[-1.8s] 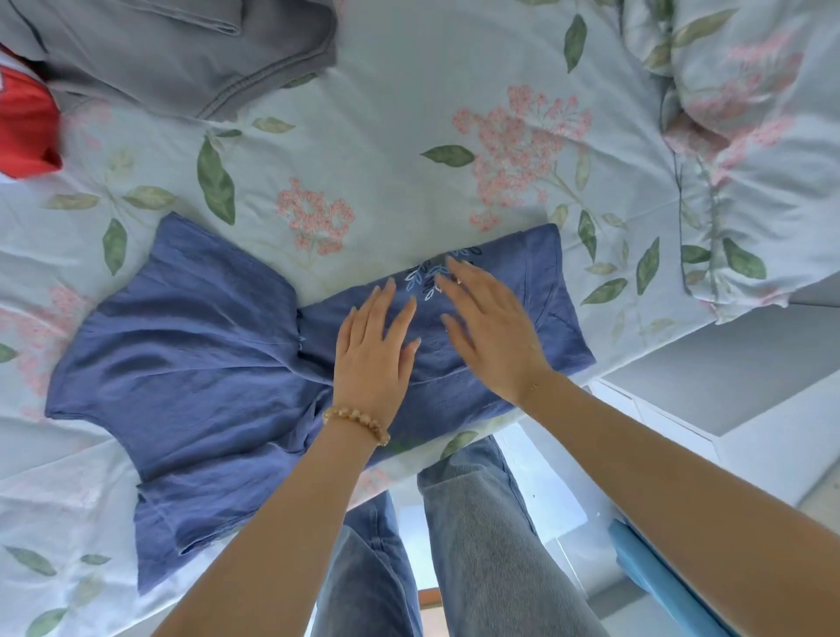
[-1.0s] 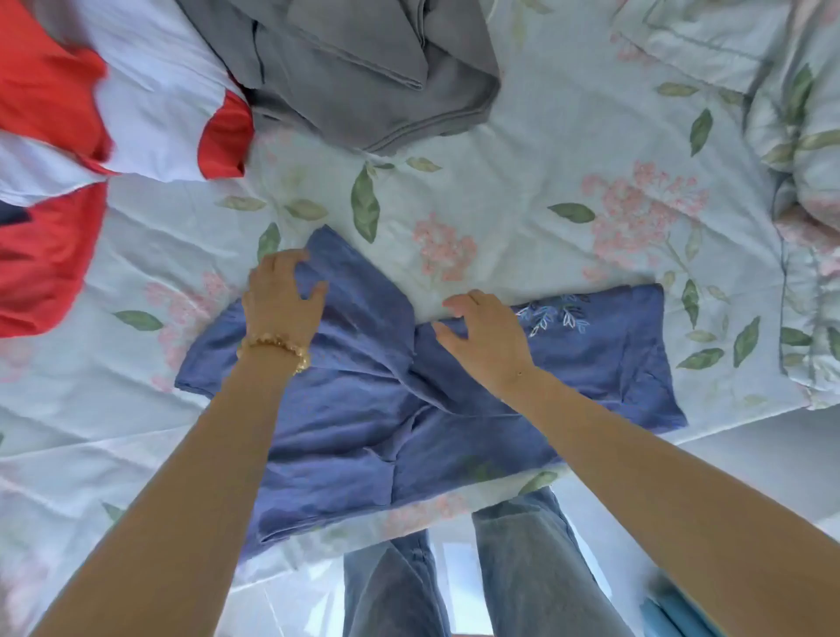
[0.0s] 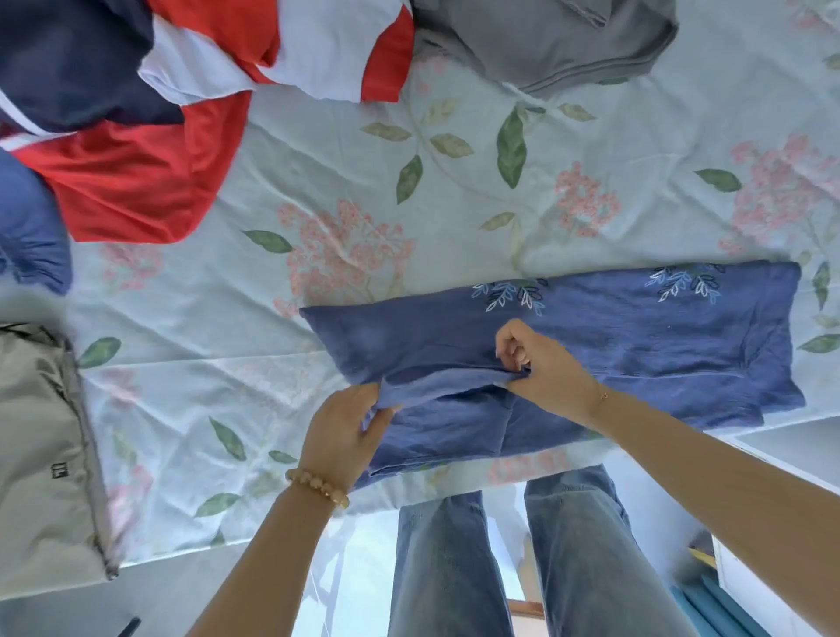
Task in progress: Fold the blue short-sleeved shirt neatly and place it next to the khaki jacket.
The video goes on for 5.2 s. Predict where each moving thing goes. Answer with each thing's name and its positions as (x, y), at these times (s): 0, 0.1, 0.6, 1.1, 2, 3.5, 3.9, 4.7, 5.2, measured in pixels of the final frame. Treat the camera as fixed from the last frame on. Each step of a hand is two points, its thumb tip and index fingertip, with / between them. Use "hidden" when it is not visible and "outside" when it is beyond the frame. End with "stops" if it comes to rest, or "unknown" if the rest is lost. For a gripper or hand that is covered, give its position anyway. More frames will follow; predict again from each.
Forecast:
blue short-sleeved shirt with leaf embroidery: (551, 344) (563, 347) (560, 357) (553, 363) (589, 363) (500, 390) (450, 387) (445, 381) (395, 536)
left hand: (392, 402)/(382, 413) (382, 372)/(378, 370) (408, 385)/(418, 329) (353, 397)/(402, 348) (571, 339)/(569, 302) (443, 332)/(457, 326) (317, 357)/(333, 362) (358, 337)/(343, 339) (259, 519)/(272, 534)
right hand: (508, 384)/(502, 359) (494, 368)/(489, 336) (509, 374)/(490, 340) (546, 405)/(504, 362) (685, 362)/(688, 331) (479, 458)/(475, 445) (378, 500)/(353, 475) (397, 453)/(378, 432) (498, 556)/(469, 527)

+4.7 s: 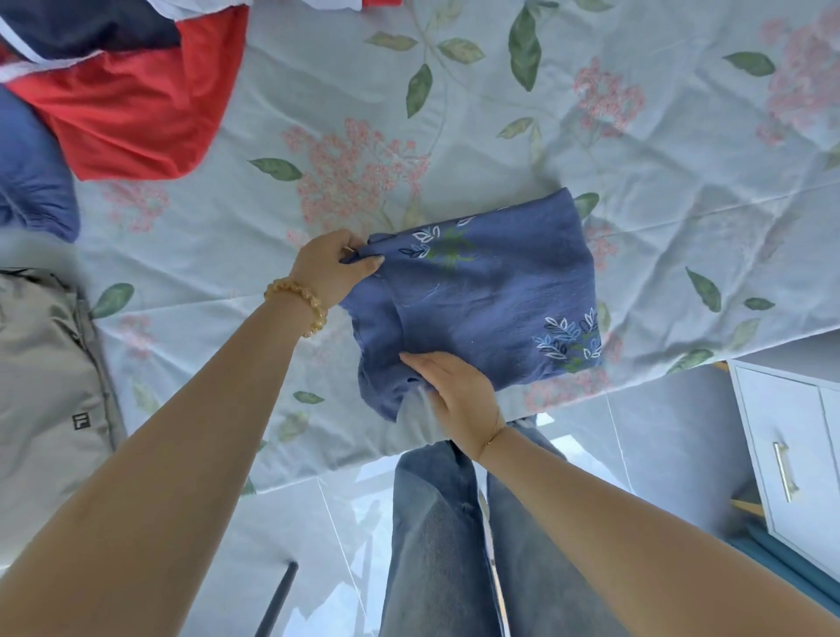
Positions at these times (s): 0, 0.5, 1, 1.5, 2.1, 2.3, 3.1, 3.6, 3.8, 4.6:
blue short-sleeved shirt with leaf embroidery: (472, 299) (443, 414) (407, 332) (412, 333) (410, 341) (410, 333) outside outside (17, 414) (32, 428)
left hand: (377, 259)/(362, 262) (292, 420)/(308, 427) (321, 375)/(315, 379) (361, 460)/(366, 468) (347, 352)/(357, 357) (363, 331)/(348, 316) outside outside outside outside
right hand: (429, 377)/(407, 357) (566, 402)/(530, 376) (494, 278)/(501, 257) (509, 402)/(527, 417) (445, 307)/(444, 297) (427, 303)/(425, 282) outside (12, 389)/(32, 316) (34, 374)/(60, 328) (85, 518)/(116, 528)

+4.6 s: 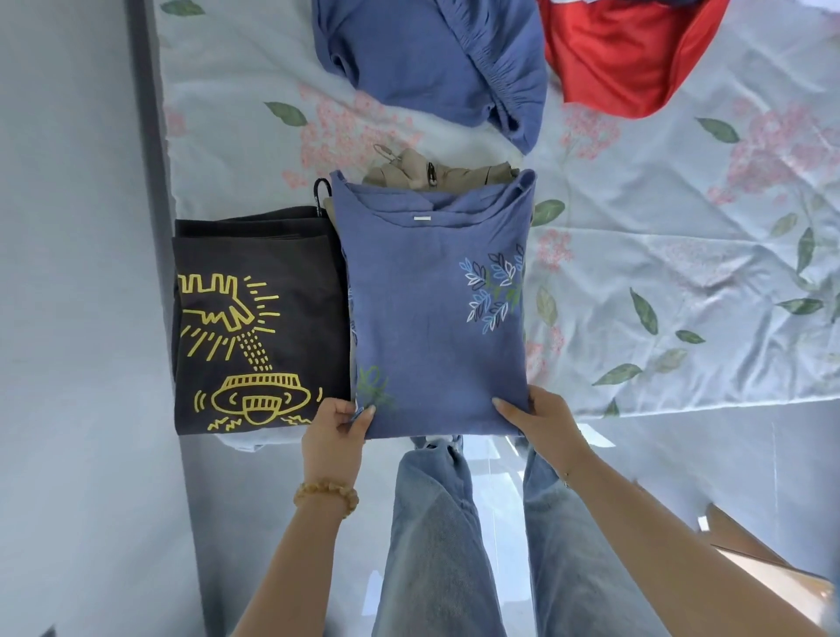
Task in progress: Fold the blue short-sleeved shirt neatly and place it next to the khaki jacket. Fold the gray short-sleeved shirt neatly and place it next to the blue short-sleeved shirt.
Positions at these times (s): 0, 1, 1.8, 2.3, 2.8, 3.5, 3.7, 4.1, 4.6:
left hand: (370, 411)/(357, 415) (450, 292)/(427, 236) unknown
right hand: (497, 401)/(513, 417) (465, 286)/(483, 223) unknown

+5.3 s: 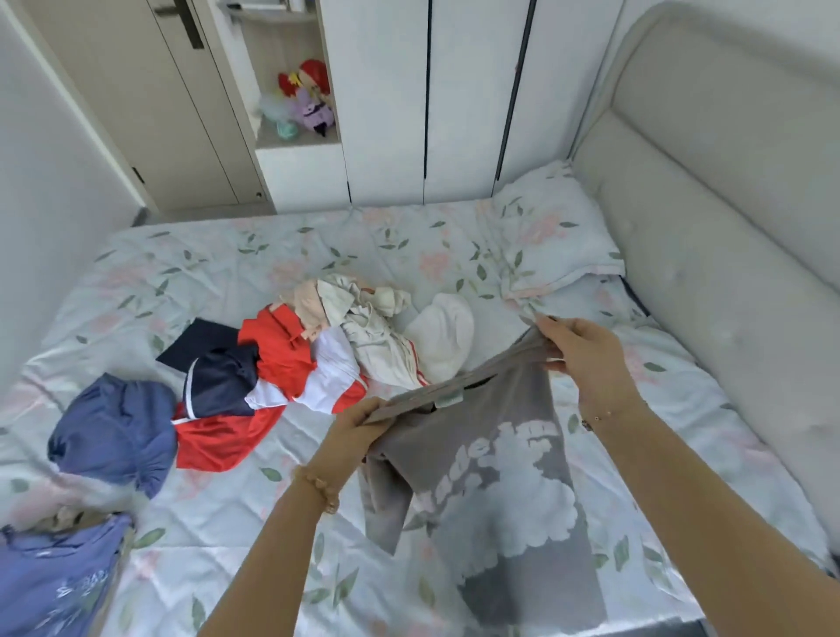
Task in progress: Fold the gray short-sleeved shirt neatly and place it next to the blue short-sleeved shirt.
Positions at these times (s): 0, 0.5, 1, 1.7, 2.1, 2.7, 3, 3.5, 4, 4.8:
gray short-sleeved printed shirt: (492, 486) (398, 442) (433, 344) (600, 319) (782, 281) (499, 419) (425, 464) (396, 501) (386, 494) (406, 511)
left hand: (396, 417)/(398, 425) (342, 279)/(361, 279) (287, 195)/(309, 170) (492, 123)/(492, 131) (608, 107)/(609, 112) (364, 392)/(371, 381) (289, 465)/(297, 458) (237, 487)/(249, 490) (316, 551)/(316, 521) outside
right hand: (538, 317)/(536, 339) (547, 274)/(547, 284) (593, 103)/(593, 150) (832, 83)/outside outside (483, 498)/(524, 530) (356, 575)/(357, 567) (265, 628)/(266, 598) (339, 600)/(350, 558) outside

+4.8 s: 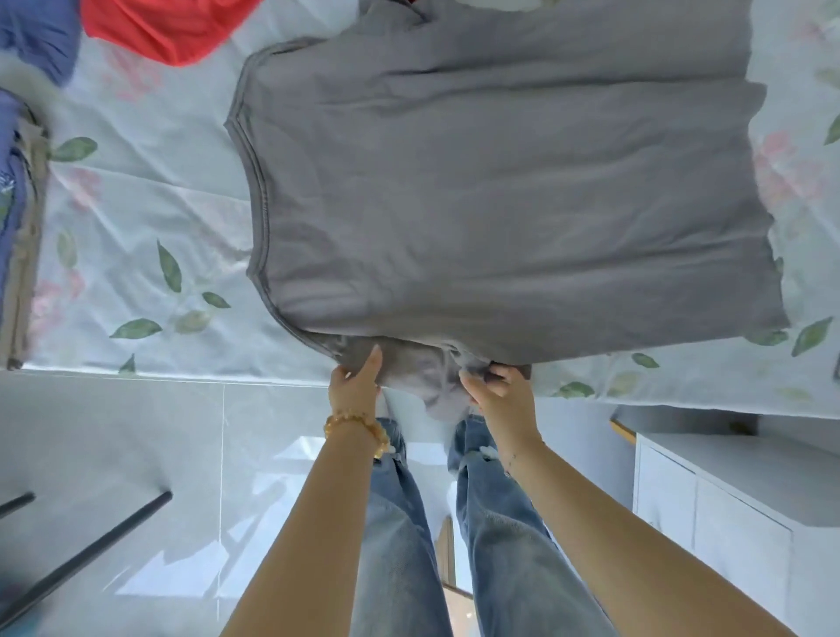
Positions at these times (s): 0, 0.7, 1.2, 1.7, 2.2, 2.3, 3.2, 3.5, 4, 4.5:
gray short-sleeved printed shirt: (505, 197) (503, 196) (507, 192) (526, 186) (549, 187) (557, 173) (519, 153) (522, 144) (524, 146) (492, 167)
left hand: (380, 348)/(368, 359) (372, 376)/(364, 353) (560, 354)/(580, 320) (537, 361)/(552, 354) (552, 348)/(562, 352) (555, 320)/(566, 320) (537, 195)/(524, 173) (645, 262)/(625, 215) (571, 248)/(584, 227) (279, 355)/(316, 294)
right hand: (459, 375)/(474, 371) (442, 465)/(444, 463) (690, 325)/(688, 332) (777, 322)/(762, 333) (785, 336)/(789, 352) (806, 311)/(827, 326) (747, 178)/(743, 170) (684, 227)/(686, 188) (659, 273)/(651, 256) (434, 351)/(441, 352)

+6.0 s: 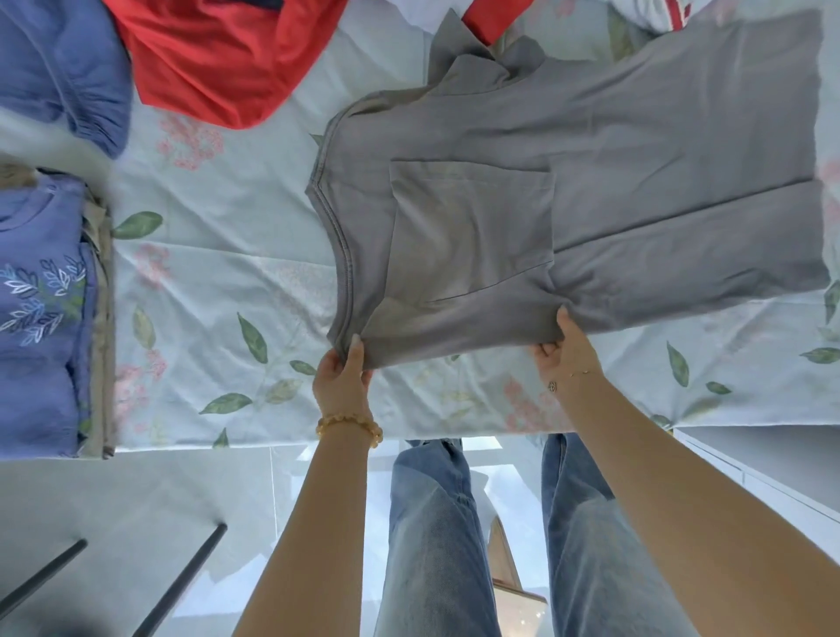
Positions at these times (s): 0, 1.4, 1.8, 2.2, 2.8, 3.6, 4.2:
gray short-sleeved printed shirt: (564, 210) (574, 283) (579, 279) (582, 277) (598, 277) (582, 276) (558, 272)
left hand: (359, 339)/(362, 345) (558, 386)/(559, 396) (632, 392)/(624, 398) (636, 330)/(622, 325) (655, 345)/(651, 316) (507, 308)/(513, 293) (388, 229)/(375, 241)
right hand: (553, 304)/(549, 308) (780, 368)/(774, 377) (773, 362)/(789, 333) (752, 359)/(771, 343) (777, 360)/(776, 357) (629, 356)/(619, 329) (506, 247)/(506, 256)

